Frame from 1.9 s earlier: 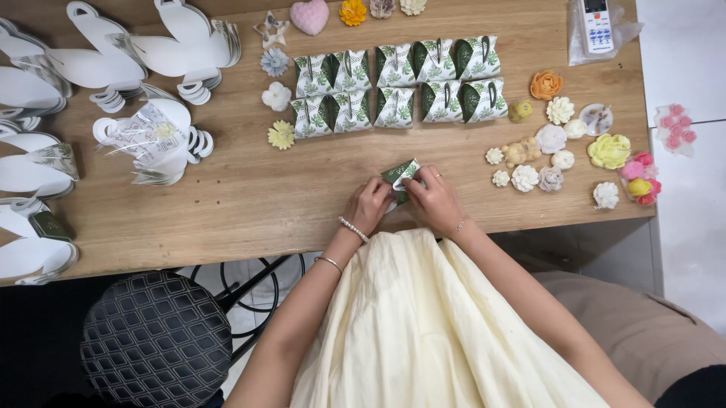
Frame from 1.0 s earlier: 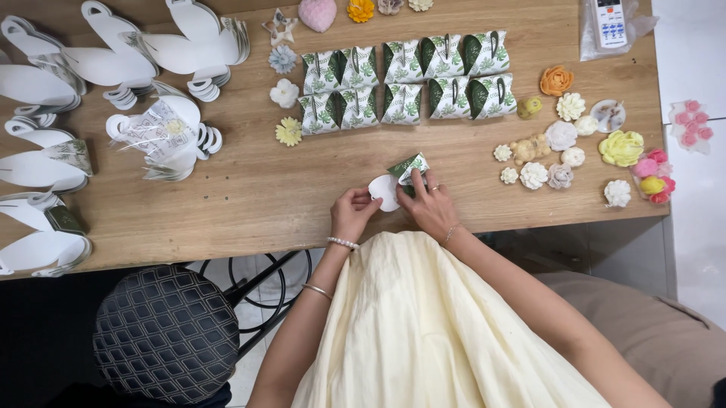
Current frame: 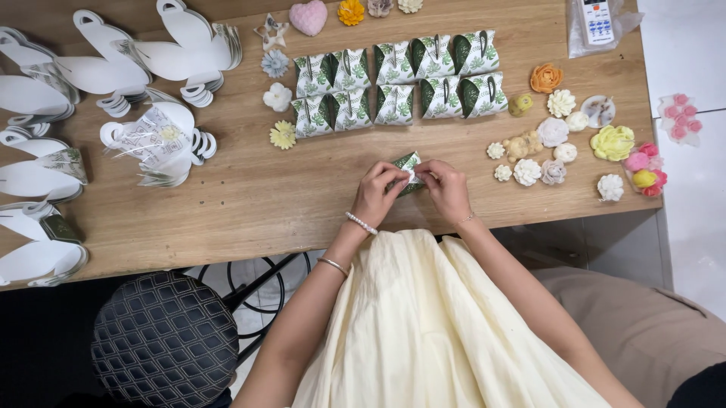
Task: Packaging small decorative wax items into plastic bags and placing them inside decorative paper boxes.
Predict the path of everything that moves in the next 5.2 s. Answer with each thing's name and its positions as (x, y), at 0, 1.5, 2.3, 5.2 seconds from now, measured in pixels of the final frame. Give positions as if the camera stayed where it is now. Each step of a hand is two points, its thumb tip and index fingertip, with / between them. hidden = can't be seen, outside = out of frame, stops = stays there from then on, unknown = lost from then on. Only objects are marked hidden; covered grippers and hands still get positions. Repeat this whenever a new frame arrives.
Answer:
green leaf-print paper box: (407, 173) (361, 169) (314, 157) (308, 165)
left hand: (405, 182)/(405, 175) (357, 168)/(355, 164) (317, 157)/(308, 152) unknown
right hand: (422, 173)/(418, 167) (443, 187)/(445, 189) (432, 198)/(436, 197) (617, 61)/(598, 74)

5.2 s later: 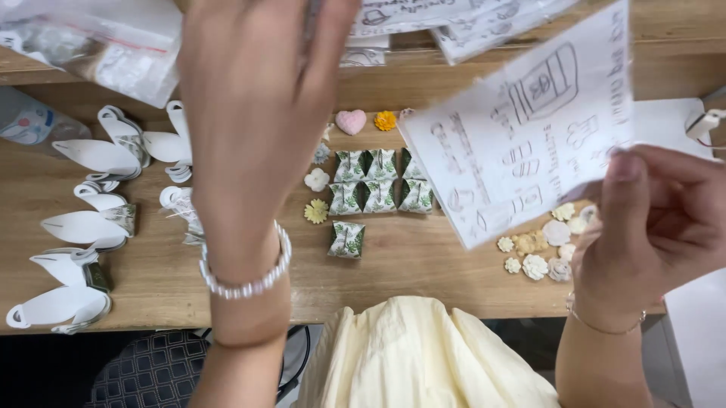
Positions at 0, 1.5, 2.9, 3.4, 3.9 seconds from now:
clear plastic bag with printed paper insert: (522, 125) (472, 265) (475, 267) (483, 243) (476, 256)
right hand: (623, 158)/(613, 164) (495, 260)/(492, 243) (489, 283)/(492, 273) (525, 255)/(537, 237) (512, 250)/(511, 240)

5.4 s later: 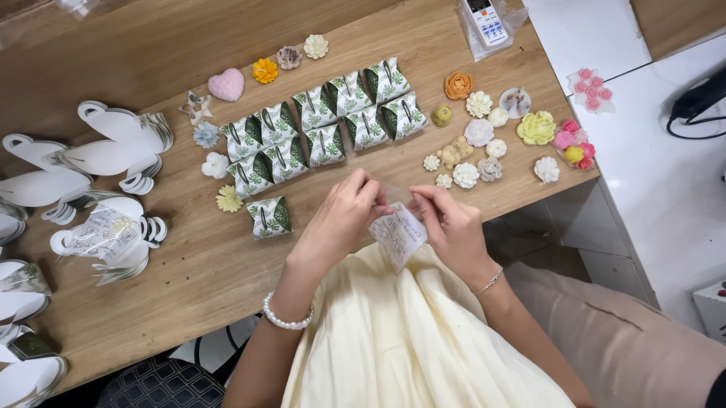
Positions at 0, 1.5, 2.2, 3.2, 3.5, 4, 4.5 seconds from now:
clear plastic bag with printed paper insert: (398, 231) (367, 206) (364, 198) (298, 209) (320, 198) (345, 218) (322, 196)
white wax flower: (465, 176) (460, 182) (453, 181) (349, 205) (342, 198) (332, 221) (313, 204)
left hand: (392, 209)/(379, 199) (355, 204)/(353, 207) (357, 208)/(352, 191) (333, 229)/(323, 196) (342, 254)/(332, 225) (331, 229)/(332, 206) (327, 212)/(315, 190)
right hand: (419, 199)/(415, 189) (459, 178)/(465, 163) (442, 197)/(458, 171) (342, 220)/(346, 189) (343, 215)/(337, 175) (338, 247)/(321, 197) (400, 177)/(372, 173)

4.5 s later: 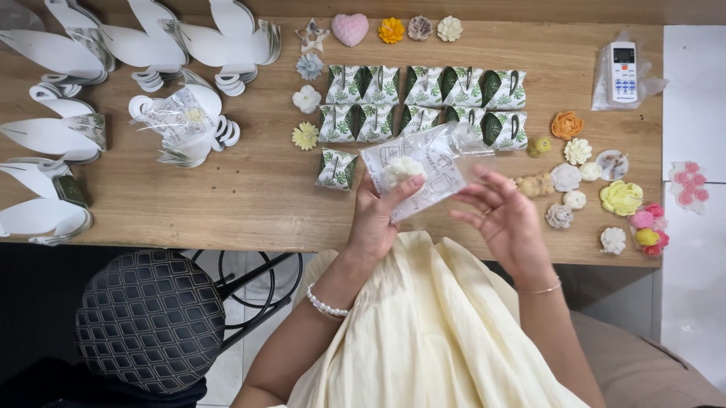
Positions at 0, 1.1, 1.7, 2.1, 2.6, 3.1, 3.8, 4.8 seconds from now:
clear plastic bag with printed paper insert: (417, 170) (439, 194) (401, 206) (379, 231) (373, 237) (405, 197) (255, 155) (278, 177)
white wax flower: (403, 175) (432, 204) (407, 222) (391, 233) (371, 247) (404, 210) hidden hidden
plastic bag with pale yellow wax flower: (176, 118) (176, 118) (176, 118) (176, 118) (176, 118) (176, 118) (170, 115) (118, 165)
stack of unfolded white box templates: (188, 130) (188, 130) (188, 130) (188, 130) (188, 130) (188, 130) (188, 130) (216, 148)
left hand: (420, 187)/(409, 162) (422, 187)/(409, 147) (395, 210)/(391, 200) (369, 234)/(359, 229) (339, 225)/(341, 212) (224, 150)/(206, 138) (142, 122)/(123, 127) (76, 169)/(81, 170)
right hand: (510, 182)/(478, 167) (472, 188)/(473, 183) (401, 207)/(402, 180) (395, 224)/(389, 217) (419, 223)/(410, 218) (434, 170)/(432, 176) (196, 126)/(226, 101) (257, 151)/(262, 150)

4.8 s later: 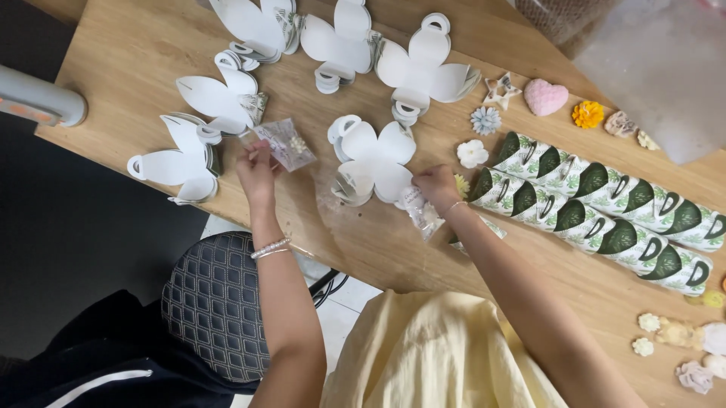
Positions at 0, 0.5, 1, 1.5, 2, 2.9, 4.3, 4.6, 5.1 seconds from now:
clear plastic bag with printed paper insert: (421, 212) (433, 222) (530, 303) outside (606, 387) (464, 306) (575, 347) (627, 363) (716, 404)
plastic bag with pale yellow wax flower: (284, 144) (312, 157) (328, 175) stops
stack of unfolded white box templates: (375, 162) (387, 182) (465, 232) (604, 341) (529, 298) (438, 252) (502, 294) stops
left hand: (263, 144)/(265, 144) (308, 160)/(265, 151) (430, 199)/(421, 181) (497, 277)/(495, 218) (477, 262)/(465, 232) (413, 225)/(400, 218) (592, 326)/(604, 294) (624, 383)/(629, 315) (694, 380)/(699, 342)
right hand: (413, 180)/(415, 180) (423, 197)/(428, 196) (508, 259)/(504, 254) (641, 390)/(637, 381) (582, 342)/(579, 334) (465, 268)/(472, 267) (590, 358)/(617, 336) (629, 384)/(650, 359) outside

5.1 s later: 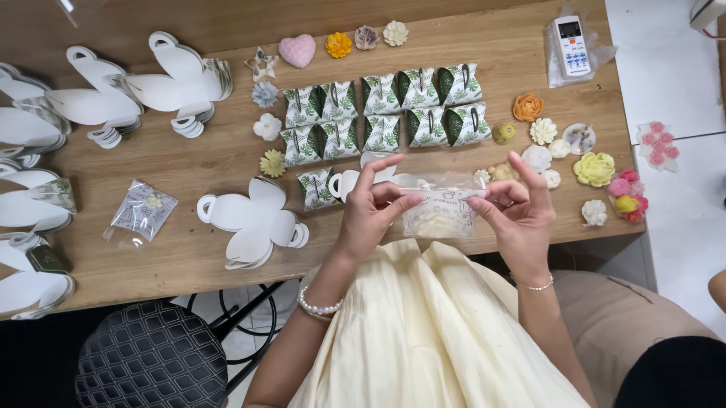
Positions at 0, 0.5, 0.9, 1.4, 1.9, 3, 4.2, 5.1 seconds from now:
clear plastic bag with printed paper insert: (438, 209) (428, 217) (431, 227) (433, 234) (443, 218) (402, 164) (381, 197) (395, 175)
white wax flower: (434, 224) (430, 235) (426, 244) (432, 247) (430, 230) (396, 165) (378, 196) hidden
single petal-shaped paper box template: (372, 178) (372, 178) (372, 178) (372, 178) (372, 178) (372, 178) (373, 196) (385, 194)
left hand: (417, 201)/(409, 170) (401, 213)/(396, 207) (405, 206)/(400, 208) (424, 202)/(425, 195) (442, 237)/(423, 171) (381, 145)/(351, 133) (360, 196)/(353, 190) (390, 214)/(386, 170)
right hand: (469, 205)/(500, 161) (467, 212)/(470, 205) (479, 204)/(481, 191) (442, 222)/(445, 212) (456, 193)/(446, 203) (415, 166)/(416, 155) (388, 198)/(398, 192) (403, 205)/(402, 192)

